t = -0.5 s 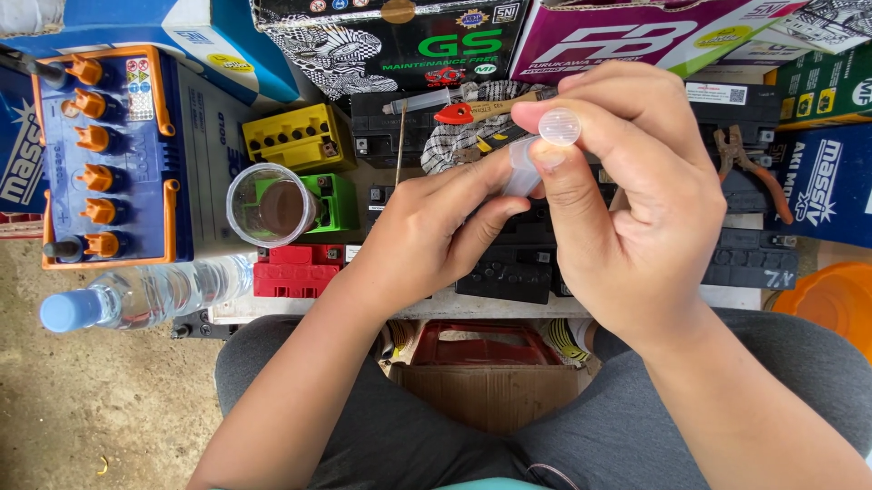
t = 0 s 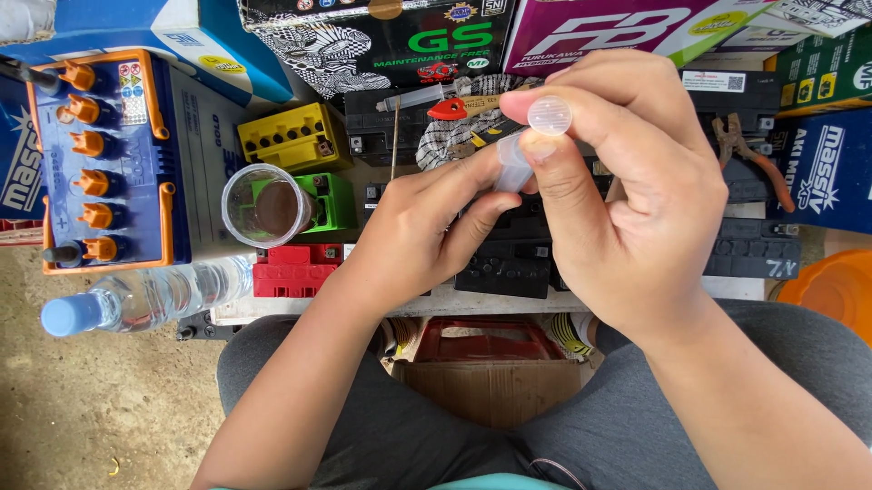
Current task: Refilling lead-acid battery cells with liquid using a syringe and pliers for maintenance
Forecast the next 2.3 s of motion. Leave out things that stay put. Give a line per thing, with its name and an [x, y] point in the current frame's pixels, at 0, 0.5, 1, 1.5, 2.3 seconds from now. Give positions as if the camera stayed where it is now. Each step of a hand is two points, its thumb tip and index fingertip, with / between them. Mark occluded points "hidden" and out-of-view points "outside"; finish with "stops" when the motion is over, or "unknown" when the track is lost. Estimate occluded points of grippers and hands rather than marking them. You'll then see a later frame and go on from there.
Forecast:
left hand: [507, 204]/[514, 155] [507, 206]/[514, 177] [507, 206]/[515, 176] [509, 208]/[521, 164] [511, 202]/[525, 167]
right hand: [546, 131]/[516, 95] [550, 129]/[519, 94] [547, 124]/[519, 88] [552, 115]/[523, 84] [560, 100]/[526, 63]

